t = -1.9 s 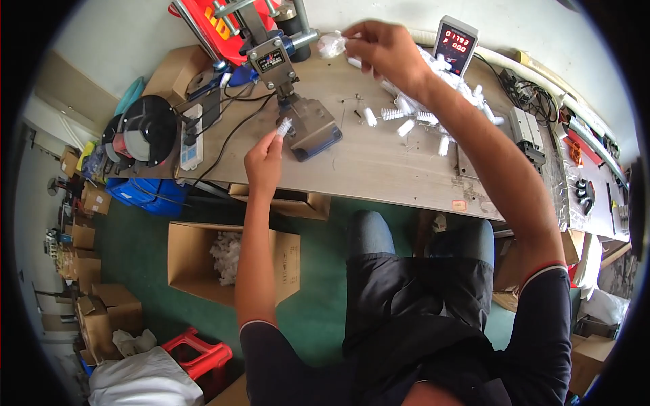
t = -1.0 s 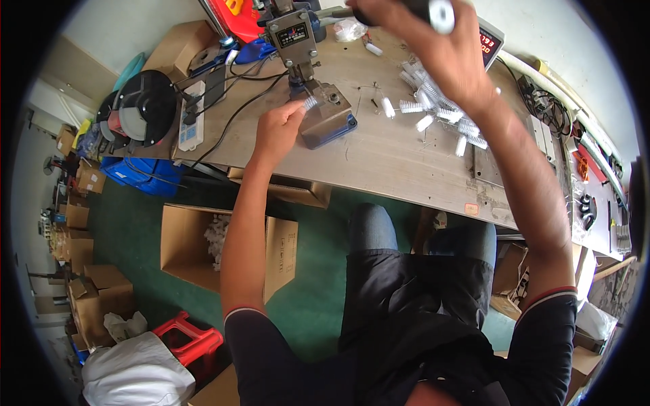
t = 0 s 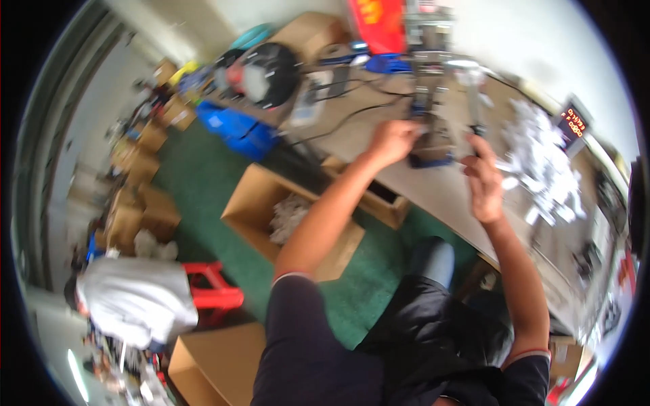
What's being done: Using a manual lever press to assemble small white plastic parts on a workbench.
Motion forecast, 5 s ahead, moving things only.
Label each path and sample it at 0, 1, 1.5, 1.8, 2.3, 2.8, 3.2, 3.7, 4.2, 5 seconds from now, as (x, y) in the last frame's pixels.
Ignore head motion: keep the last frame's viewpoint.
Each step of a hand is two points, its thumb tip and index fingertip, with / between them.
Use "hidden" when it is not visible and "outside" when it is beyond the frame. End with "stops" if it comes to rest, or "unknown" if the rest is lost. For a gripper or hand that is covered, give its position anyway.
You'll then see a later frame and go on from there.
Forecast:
black-handled press lever: (479, 147) outside stops
small white bristle brush: (419, 129) (508, 175) (505, 176) (503, 174) (502, 174) (501, 173) (501, 174) (504, 177) (503, 175) (579, 254)
small white bristle brush: hidden (535, 190) (550, 229) (555, 233) (559, 252) (568, 263) (576, 261) (579, 257) (580, 256) (580, 263)
left hand: (417, 133)/(419, 132) (502, 181)/(500, 180) (500, 181)/(499, 179) (500, 181)/(499, 177) (498, 181)/(495, 177) (496, 182)/(494, 179) (497, 182)/(496, 180) (500, 185)/(498, 183) (499, 182)/(497, 181) (572, 252)/(574, 248)
right hand: (473, 169)/(463, 162) (530, 211)/(532, 204) (552, 232)/(554, 226) (550, 235)/(556, 231) (555, 260)/(561, 261) (563, 271)/(562, 276) (571, 268)/(565, 275) (576, 264)/(570, 272) stops

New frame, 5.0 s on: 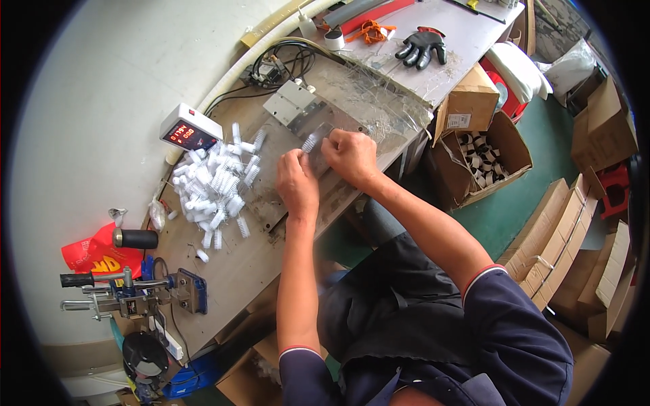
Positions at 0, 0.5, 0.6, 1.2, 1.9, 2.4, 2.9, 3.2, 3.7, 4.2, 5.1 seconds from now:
small white bristle brush: (311, 142) (296, 169) (294, 174) (314, 169) (216, 231) (217, 225) (215, 230) (216, 231) (213, 238) (210, 248) (243, 178)
small white bristle brush: (325, 137) (305, 154) (302, 160) (321, 161) (216, 231) (217, 225) (215, 230) (216, 231) (213, 238) (210, 248) (246, 176)
small white bristle brush: hidden hidden hidden hidden hidden hidden hidden hidden (302, 140) (316, 145) (327, 137)
left hand: (304, 156)/(300, 152) (290, 181)/(286, 175) (289, 185)/(284, 179) (303, 182)/(303, 173) (227, 235)/(222, 235) (223, 232)/(221, 234) (221, 236)/(219, 235) (220, 236)/(219, 237) (217, 242)/(215, 243) (216, 250)/(217, 246) (250, 179)/(248, 177)
right hand: (326, 141)/(337, 148) (322, 149)/(323, 145) (318, 158)/(313, 149) (328, 157)/(318, 153) (263, 194)/(256, 191) (251, 193)/(244, 195) (244, 195)/(241, 193) (237, 172)/(241, 171) (314, 149)/(317, 149) (331, 158)/(336, 158) (336, 147)/(344, 147)

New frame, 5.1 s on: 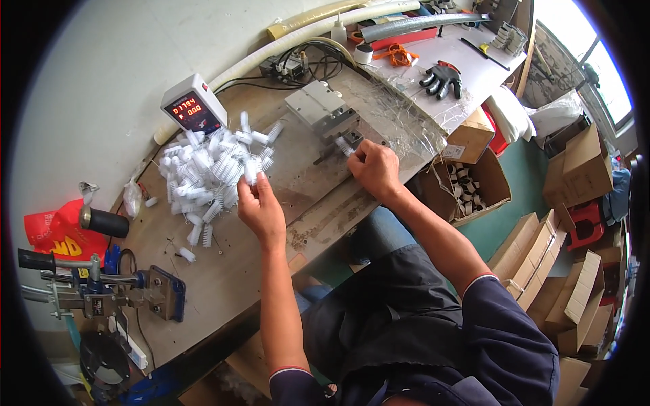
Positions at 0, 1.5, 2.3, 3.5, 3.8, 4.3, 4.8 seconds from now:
small white bristle brush: (251, 173) (321, 156) (305, 168) (310, 167) (316, 169) stops
small white bristle brush: (254, 171) (324, 155) (307, 167) (310, 167) (316, 169) stops
small white bristle brush: (344, 146) (343, 143) (334, 156) (325, 164) stops
left hand: (259, 175)/(255, 173) (320, 166)/(312, 158) (309, 176)/(304, 174) (314, 172)/(308, 166) (316, 175)/(313, 168) stops
right hand: (352, 157)/(358, 159) (350, 154)/(356, 157) (349, 158)/(348, 152) (337, 164)/(334, 157) stops

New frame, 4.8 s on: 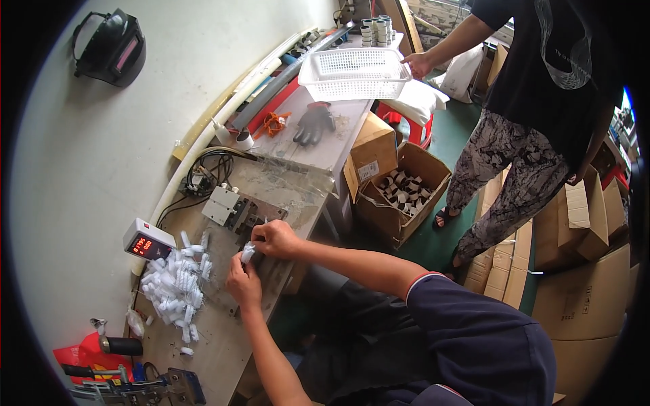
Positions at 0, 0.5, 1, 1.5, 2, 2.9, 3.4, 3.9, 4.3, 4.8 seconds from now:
black-handled press lever: (79, 371) (79, 371) (79, 371) (79, 371) (79, 371) hidden hidden hidden (151, 389) (167, 378)
small white bristle brush: (247, 254) (250, 252) (251, 250) (222, 281) (202, 372) (175, 402) (172, 397) stops
small white bristle brush: (247, 254) (250, 252) (251, 250) (222, 281) (202, 372) (175, 402) (172, 397) stops
small white bristle brush: (250, 249) (253, 247) (255, 244) (235, 270) (205, 359) (179, 391) (177, 389) (178, 389) (177, 389) (170, 389)
left hand: (248, 260)/(243, 254) (249, 259)/(244, 256) (250, 257)/(246, 251) (234, 279)/(237, 277) (205, 366)/(203, 363) (177, 394)/(183, 395) stops
right hand: (257, 244)/(257, 241) (259, 243)/(257, 239) (259, 240)/(258, 236) (263, 237)/(263, 236) (266, 228)/(266, 228) (168, 306)/(172, 302) (110, 350)/(115, 346) unknown

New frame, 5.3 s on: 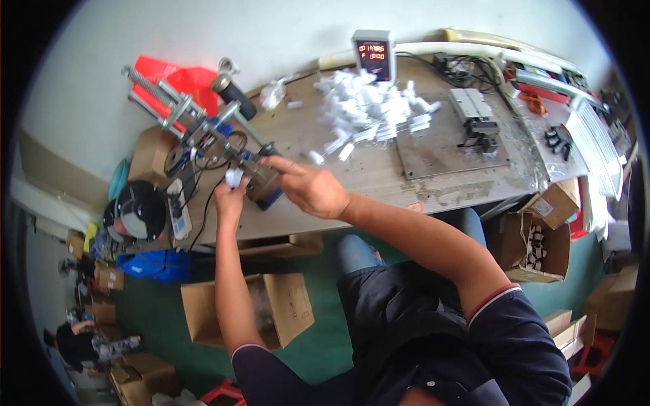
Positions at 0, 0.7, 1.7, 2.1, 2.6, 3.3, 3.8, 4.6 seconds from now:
black-handled press lever: (280, 165) (185, 57) stops
small white bristle brush: (234, 179) (221, 274) hidden hidden hidden hidden hidden hidden
small white bristle brush: (234, 179) (221, 274) hidden hidden hidden hidden hidden hidden
small white bristle brush: (240, 176) (231, 263) hidden hidden hidden hidden hidden hidden
small white bristle brush: hidden hidden hidden hidden (436, 104) (432, 129) (434, 127) (429, 135)
left hand: (246, 177)/(246, 183) (230, 264)/(233, 266) (273, 303)/(265, 301) (276, 303)/(268, 301) (279, 281)/(273, 276) (371, 168)/(367, 157) (421, 141)/(419, 136) (416, 134)/(413, 135)
right hand: (292, 187)/(283, 183) (412, 139)/(411, 134) (414, 129)/(420, 123) (419, 124)/(423, 124) (433, 111)/(436, 114) (431, 143)/(434, 143) (430, 143)/(435, 142) (441, 149)/(444, 151)

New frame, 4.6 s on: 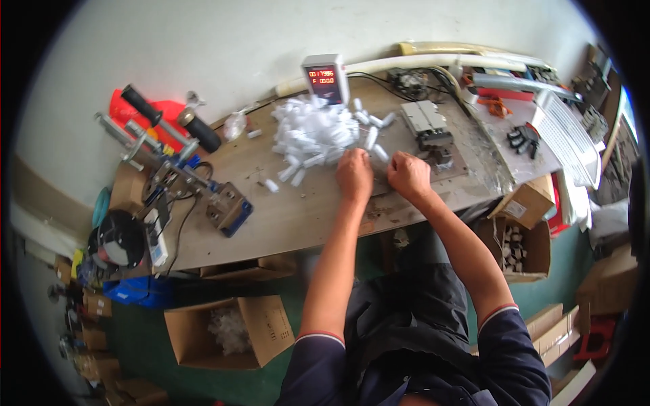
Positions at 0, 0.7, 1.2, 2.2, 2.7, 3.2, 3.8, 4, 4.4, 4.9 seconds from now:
small white bristle brush: (380, 153) (432, 165) (432, 161) (434, 161) (433, 163) (426, 164) (424, 173) (422, 178) (421, 187) (355, 162)
left hand: (366, 154)/(363, 156) (363, 156)/(361, 157) (364, 157)/(362, 156) (371, 157)/(367, 148) (412, 165)/(409, 162) (406, 170)/(406, 168) (406, 171)/(407, 169) (407, 177)/(410, 173) (411, 186)/(420, 176) (355, 165)/(352, 161)
right hand: (393, 166)/(397, 167) (436, 183)/(440, 185) (437, 177)/(442, 180) (434, 169)/(437, 175) (435, 167)/(437, 175) (434, 171)/(436, 161) (432, 176)/(432, 174) (432, 180)/(432, 179) (431, 189)/(430, 189) (425, 182)/(424, 180)

